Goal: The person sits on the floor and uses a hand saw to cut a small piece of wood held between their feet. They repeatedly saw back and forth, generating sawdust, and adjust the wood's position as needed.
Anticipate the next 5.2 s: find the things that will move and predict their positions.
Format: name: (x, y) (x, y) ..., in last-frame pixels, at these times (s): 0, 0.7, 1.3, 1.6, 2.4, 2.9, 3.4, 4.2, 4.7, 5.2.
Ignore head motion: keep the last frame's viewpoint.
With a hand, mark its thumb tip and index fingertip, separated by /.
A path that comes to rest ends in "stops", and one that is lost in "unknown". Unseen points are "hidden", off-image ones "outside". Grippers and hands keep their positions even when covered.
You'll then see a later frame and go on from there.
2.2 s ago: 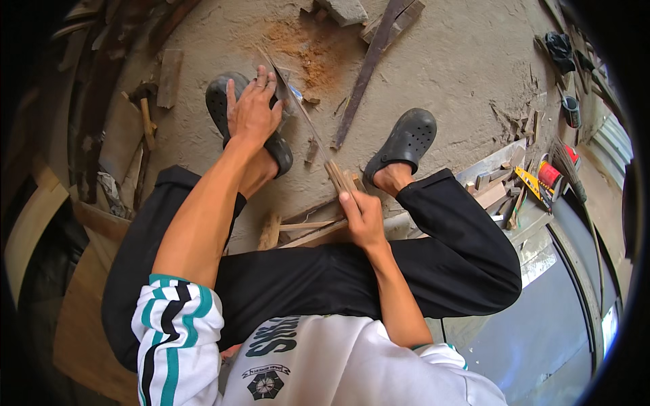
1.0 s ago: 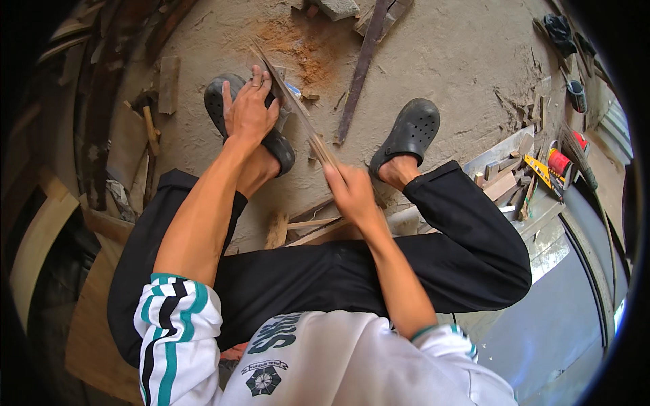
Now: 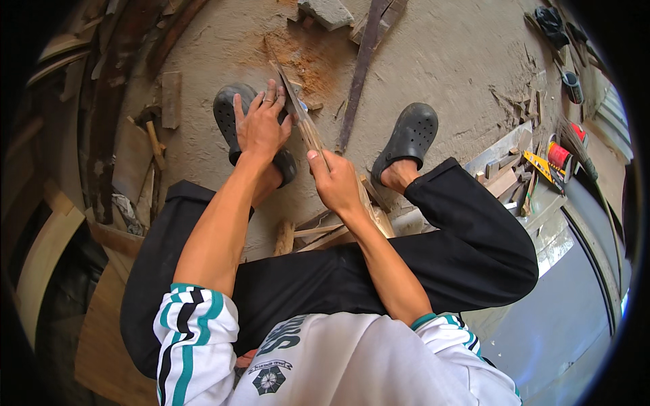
hand saw with wooden handle: (299, 110) (309, 145) (361, 145) (382, 172) (395, 182) (339, 172) (344, 148) (329, 146) (324, 145) (320, 140)
wedge-shaped wood offcut: hidden (295, 102) (285, 96) (286, 93) (331, 127) stops
left hand: (290, 116)/(281, 90) (282, 108)/(268, 84) (287, 108)/(267, 84) (283, 80)/(250, 71) (283, 96)/(268, 86) (283, 88)/(270, 84) (284, 80)/(280, 85) (287, 79)/(283, 83) (279, 71)/(284, 91) (270, 76)/(278, 93)
right hand: (313, 154)/(321, 170) (328, 197)/(335, 211) (377, 182)/(373, 197) (396, 215)/(395, 226) (403, 217)/(396, 224) (357, 207)/(360, 215) (364, 186)/(367, 196) (358, 192)/(358, 209) (355, 198)/(360, 214) (349, 196)/(359, 213)

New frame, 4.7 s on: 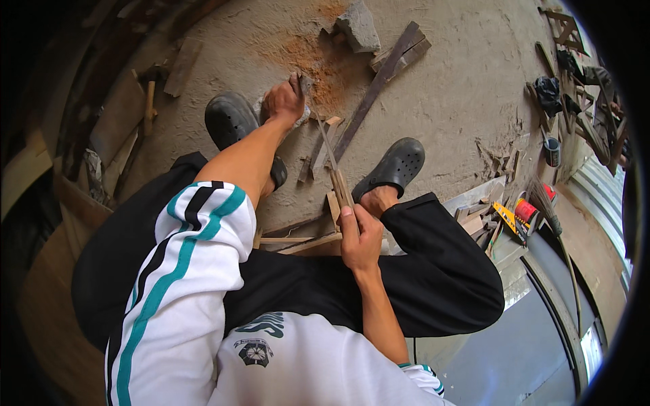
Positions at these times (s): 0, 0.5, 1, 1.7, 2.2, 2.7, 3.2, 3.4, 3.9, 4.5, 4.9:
hand saw with wooden handle: (329, 150) (325, 145) (324, 128) (325, 154) (322, 138) (313, 106) (311, 108) (319, 133) (312, 113) (316, 127) (305, 103)
small dark wood piece: (302, 84) (299, 86) (304, 91) (297, 87) (296, 83) (292, 83) (291, 86) (291, 87) (295, 88) (290, 88) (289, 89)
left hand: (299, 73)/(293, 95) (288, 75)/(287, 94) (294, 80)/(292, 92) (287, 78)/(287, 89) (286, 78)/(287, 90) (288, 78)/(285, 83) (284, 81)/(286, 86) (279, 82)/(280, 88) (285, 82)/(284, 90) (279, 79)/(275, 87) (279, 80)/(276, 88)
right hand: (349, 206)/(347, 224) (343, 203)/(347, 222) (336, 172)/(340, 192) (345, 218)/(346, 234) (339, 185)/(338, 204) (328, 152)/(329, 166) (324, 148)/(323, 161) (338, 192)/(338, 203) (328, 153)/(327, 168) (331, 161)/(331, 178) (323, 143)/(324, 157)

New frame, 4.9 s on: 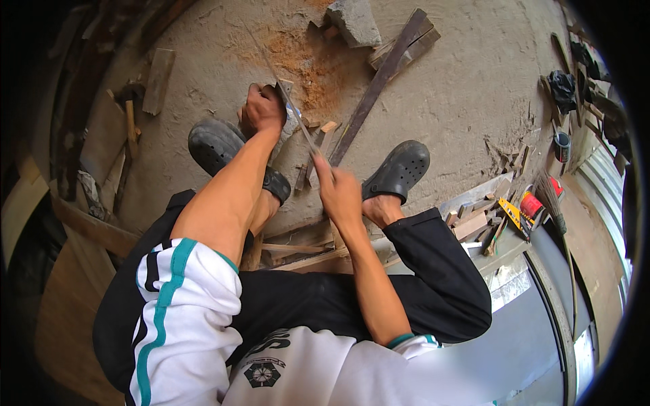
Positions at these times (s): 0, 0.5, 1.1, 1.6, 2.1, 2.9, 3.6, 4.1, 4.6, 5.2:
hand saw with wooden handle: (297, 114) (312, 144) (290, 94) (293, 107) (309, 146) (312, 142) (299, 103) (320, 155) (325, 178) (319, 159)
small dark wood piece: (278, 92) (280, 91) (281, 90) (282, 93) (280, 94) (284, 93) (293, 90) (293, 83) (303, 83) (305, 84)
left hand: (266, 85)/(264, 92) (265, 85)/(264, 88) (272, 82)/(272, 87) (268, 84)/(268, 86) (266, 87)/(266, 87) (269, 85)/(269, 87) (277, 86)/(274, 87) (278, 81)/(275, 84) (289, 77)/(285, 80) (289, 78)/(288, 81)
right hand: (319, 162)/(320, 172) (332, 189)/(332, 200) (309, 140)/(314, 147) (312, 154)/(313, 161) (329, 192)/(329, 199) (332, 186)/(332, 198) (317, 149)/(322, 172) (338, 220)/(337, 210) (339, 230)/(343, 232) (336, 216)/(334, 221)

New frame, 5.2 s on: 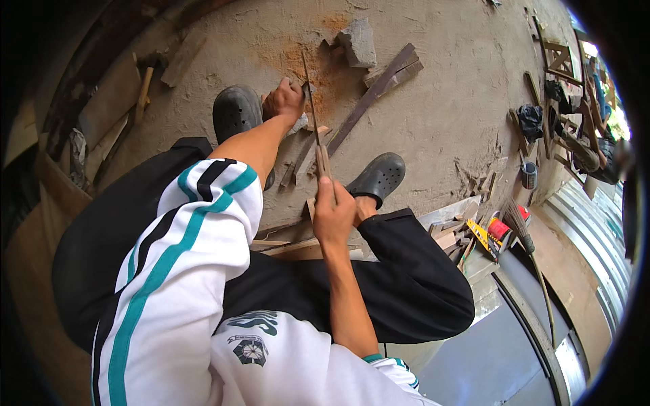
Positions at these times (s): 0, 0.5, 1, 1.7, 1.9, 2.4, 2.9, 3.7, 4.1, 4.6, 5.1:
hand saw with wooden handle: (317, 137) (321, 165) (319, 144) (322, 172) (316, 130) (322, 171) (319, 152) (318, 151) (320, 137) (317, 118) (320, 134)
small dark wood piece: (305, 90) (301, 90) (305, 90) (300, 90) (303, 94) (298, 89) (303, 91) (302, 92) (296, 93) (291, 94) (303, 90)
left hand: (293, 82)/(290, 86) (288, 83)/(285, 88) (292, 86)/(290, 90) (290, 83)/(286, 87) (292, 85)/(289, 90) (288, 84)/(286, 88) (290, 85)/(287, 88) (288, 85)/(286, 88) (285, 83)/(283, 87) (283, 82)/(280, 84) (307, 102)/(294, 85)
right hand: (326, 186)/(322, 197) (331, 200)/(325, 215) (328, 188)/(323, 202) (330, 213)/(325, 222) (324, 183)/(322, 193) (332, 213)/(328, 223) (328, 202)/(323, 213) (323, 197)/(320, 206) (327, 183)/(323, 186) (314, 170)/(311, 179) (323, 164)/(316, 171)

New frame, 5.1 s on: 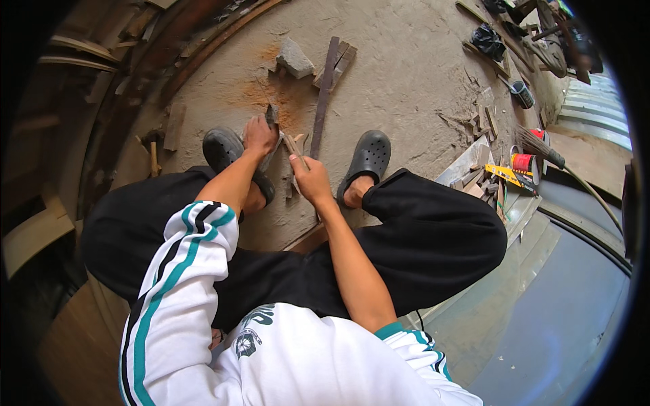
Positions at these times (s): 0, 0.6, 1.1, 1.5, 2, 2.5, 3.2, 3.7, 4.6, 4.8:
hand saw with wooden handle: (283, 135) (281, 131) (270, 126) (266, 127) (263, 120) (271, 123) (272, 123) (271, 120) (281, 125) (282, 121)
small dark wood piece: (270, 116) (265, 111) (265, 112) (256, 111) (252, 116) (261, 111) (261, 116) (259, 109) (268, 110) (267, 108)
left hand: (277, 123)/(263, 115) (262, 146)/(252, 111) (264, 135)/(254, 114) (253, 132)/(258, 114) (248, 128)/(252, 122) (252, 105)/(248, 106) (246, 102)/(251, 115) (249, 95)/(253, 111) (254, 102)/(256, 113) (256, 102)/(257, 113)
right hand: (294, 156)/(296, 167) (286, 153)/(290, 163) (274, 149)/(280, 160) (269, 147)/(275, 157) (265, 153)/(273, 160) (281, 141)/(283, 162) (286, 144)/(287, 162) (283, 141)/(285, 160) (301, 147)/(302, 174) (303, 143)/(306, 166)

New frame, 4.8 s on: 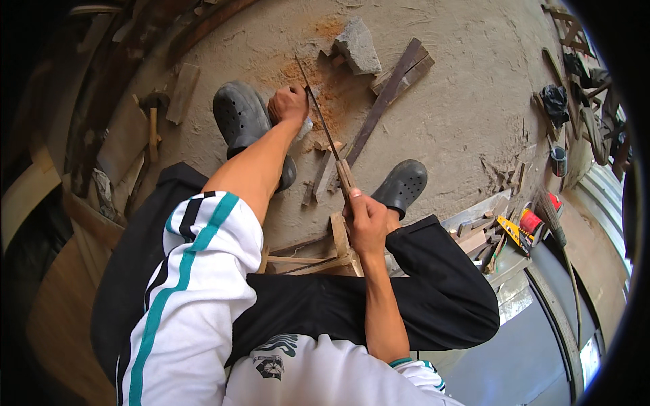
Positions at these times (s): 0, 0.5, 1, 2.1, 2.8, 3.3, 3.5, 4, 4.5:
hand saw with wooden handle: (333, 147) (321, 137) (327, 162) (323, 125) (328, 180) (333, 169) (336, 163) (325, 147) (330, 167)
right hand: (354, 191)/(347, 212) (337, 184)/(334, 208) (339, 199)/(338, 221) (340, 174)/(338, 196) (339, 213)/(335, 228) (335, 225)/(338, 220) (353, 208)/(349, 221) (346, 198)/(334, 213) (349, 205)/(341, 232)

